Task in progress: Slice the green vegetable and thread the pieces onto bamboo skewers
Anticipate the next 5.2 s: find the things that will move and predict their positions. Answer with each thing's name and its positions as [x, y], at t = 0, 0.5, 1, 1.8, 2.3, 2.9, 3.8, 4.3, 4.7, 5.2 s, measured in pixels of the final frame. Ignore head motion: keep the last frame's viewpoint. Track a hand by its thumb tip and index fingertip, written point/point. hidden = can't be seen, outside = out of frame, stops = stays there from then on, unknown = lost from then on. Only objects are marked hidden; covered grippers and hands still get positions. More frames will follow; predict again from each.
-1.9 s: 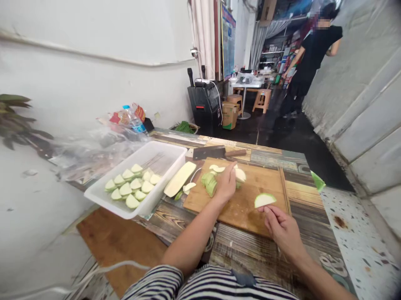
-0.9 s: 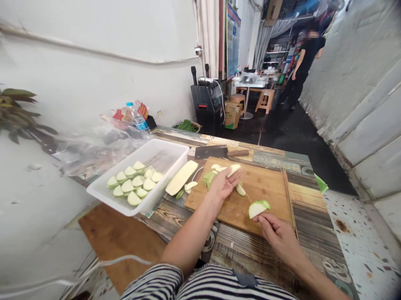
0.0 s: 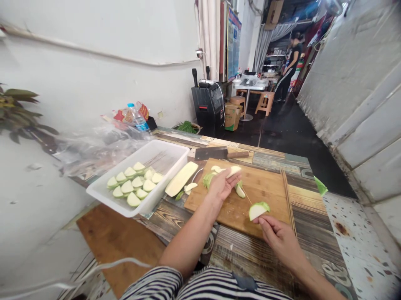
bamboo skewer with zucchini slices: [257, 213] [257, 213] [259, 213] [257, 208] [258, 208] [259, 203] [263, 202] [275, 198] [275, 205] [281, 196]
half-moon zucchini slice: [235, 170] [235, 170] [237, 171] [239, 174] [241, 174] [248, 177] [260, 190] [272, 186] [268, 192] [279, 184]
left hand: [230, 169]/[232, 169] [231, 169]/[232, 168] [233, 170]/[233, 170] [236, 172]/[235, 172] [237, 172]/[236, 172] [243, 175]/[243, 176] [257, 185]/[258, 185] [231, 163]/[229, 156] [221, 166]/[222, 162] [245, 182]/[236, 177]
right hand: [258, 221]/[253, 224] [258, 221]/[254, 225] [260, 217]/[255, 222] [261, 212]/[257, 217] [259, 214]/[254, 218] [260, 209]/[254, 213] [262, 208]/[257, 214] [273, 209]/[267, 207] [276, 210]/[268, 207] [280, 204]/[272, 205]

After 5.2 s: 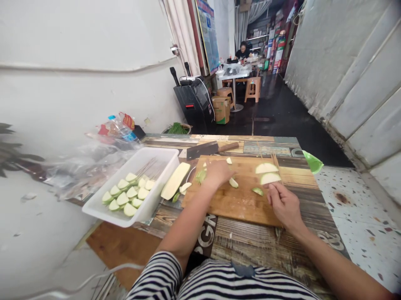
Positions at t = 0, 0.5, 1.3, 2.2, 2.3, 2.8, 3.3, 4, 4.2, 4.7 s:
bamboo skewer with zucchini slices: [270, 179] [270, 180] [267, 182] [251, 197] stops
half-moon zucchini slice: [266, 168] [266, 169] [262, 171] [244, 187] stops
half-moon zucchini slice: hidden [243, 173] hidden [224, 160] [224, 160] [225, 160] [225, 160] [226, 161] [226, 162] [231, 164]
left hand: [236, 173]/[228, 169] [244, 172]/[245, 174] [239, 164]/[242, 164] [222, 157]/[224, 157] [222, 157]/[224, 158] [223, 157]/[225, 158] [223, 157]/[225, 157] [224, 157]/[226, 158] [225, 157]/[227, 159] [230, 160]/[232, 161]
right hand: [269, 186]/[263, 189] [269, 188]/[263, 190] [266, 191]/[261, 194] [253, 204]/[249, 208] [253, 205]/[249, 208] [253, 205]/[249, 209] [253, 206]/[249, 209] [253, 204]/[249, 210] stops

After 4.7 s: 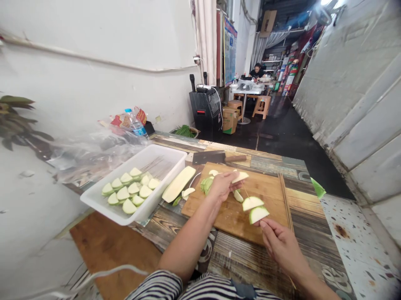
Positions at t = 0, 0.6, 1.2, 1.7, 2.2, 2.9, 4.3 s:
bamboo skewer with zucchini slices: [258, 215] [259, 213] [257, 211] [254, 208] [257, 207] [259, 205] [276, 199]
half-moon zucchini slice: [252, 203] [254, 201] [252, 199] [249, 197] [252, 196] [254, 193] [273, 188]
half-moon zucchini slice: [240, 177] [242, 176] [241, 177] [240, 176] [246, 181] [250, 184] [270, 178]
left hand: [239, 173]/[241, 174] [239, 172]/[240, 173] [239, 173]/[240, 174] [238, 172]/[238, 173] [244, 177]/[245, 177] [249, 178]/[252, 179] [227, 174]/[227, 169]
right hand: [259, 222]/[254, 227] [259, 222]/[256, 223] [256, 219]/[253, 221] [257, 213]/[254, 218] [257, 214]/[252, 217] [261, 212]/[255, 214] [276, 206]/[269, 207]

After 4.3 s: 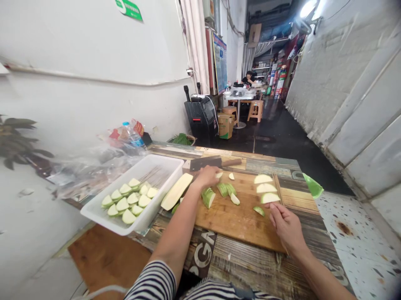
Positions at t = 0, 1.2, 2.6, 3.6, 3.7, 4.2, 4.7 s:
bamboo skewer with zucchini slices: [270, 198] [253, 214] [253, 214] [252, 212] stops
half-moon zucchini slice: [266, 188] [245, 202] stops
half-moon zucchini slice: [263, 179] [239, 194] stops
half-moon zucchini slice: [219, 175] [226, 173] [229, 176] [232, 178] stops
left hand: [223, 178]/[223, 173] [225, 172]/[227, 171] [226, 175]/[229, 175] [229, 175]/[232, 176] [229, 174]/[232, 175] [232, 176]/[234, 177] [232, 177]/[234, 178]
right hand: [269, 206]/[264, 207] [254, 222]/[249, 225] [253, 221]/[249, 226] [254, 217]/[252, 223] [255, 215]/[252, 223] [254, 219]/[250, 221] [250, 218]/[248, 223]

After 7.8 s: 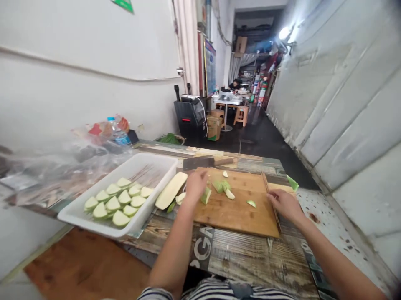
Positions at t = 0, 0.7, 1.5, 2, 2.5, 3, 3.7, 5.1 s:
thin bamboo skewer: hidden [271, 201] [276, 193] [246, 206] [258, 216] [259, 220] [258, 221] [256, 226]
left hand: [206, 174]/[208, 172] [234, 188]/[224, 184] [236, 178]/[232, 165] [225, 170]/[227, 168] [230, 175]/[233, 176] stops
right hand: [268, 193]/[268, 195] [274, 200]/[275, 204] [275, 193]/[273, 197] [244, 204]/[239, 198] [250, 204]/[243, 199] [249, 208]/[243, 204] [248, 208]/[242, 205] [246, 208]/[239, 205]

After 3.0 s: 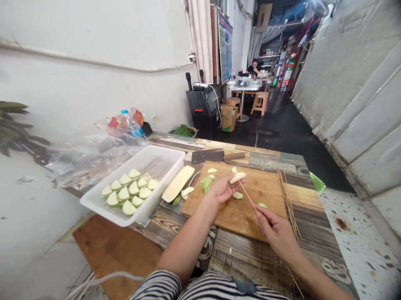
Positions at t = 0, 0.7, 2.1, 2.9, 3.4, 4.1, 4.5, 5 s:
half-moon zucchini slice: [237, 177] [240, 177] [239, 178] [244, 181] [243, 179] [244, 179] [245, 181] [255, 189]
left hand: [235, 174]/[240, 174] [237, 173]/[239, 175] [237, 176]/[240, 175] [242, 179]/[245, 178] [241, 175]/[243, 177] [242, 176]/[244, 177] [244, 179]/[246, 179] [253, 184]/[255, 186]
right hand: [256, 214]/[250, 207] [255, 213]/[249, 207] [252, 214]/[246, 207] [252, 211]/[247, 207] [256, 208]/[250, 209] [254, 204]/[248, 205] [253, 204]/[248, 203] [256, 201]/[252, 201]

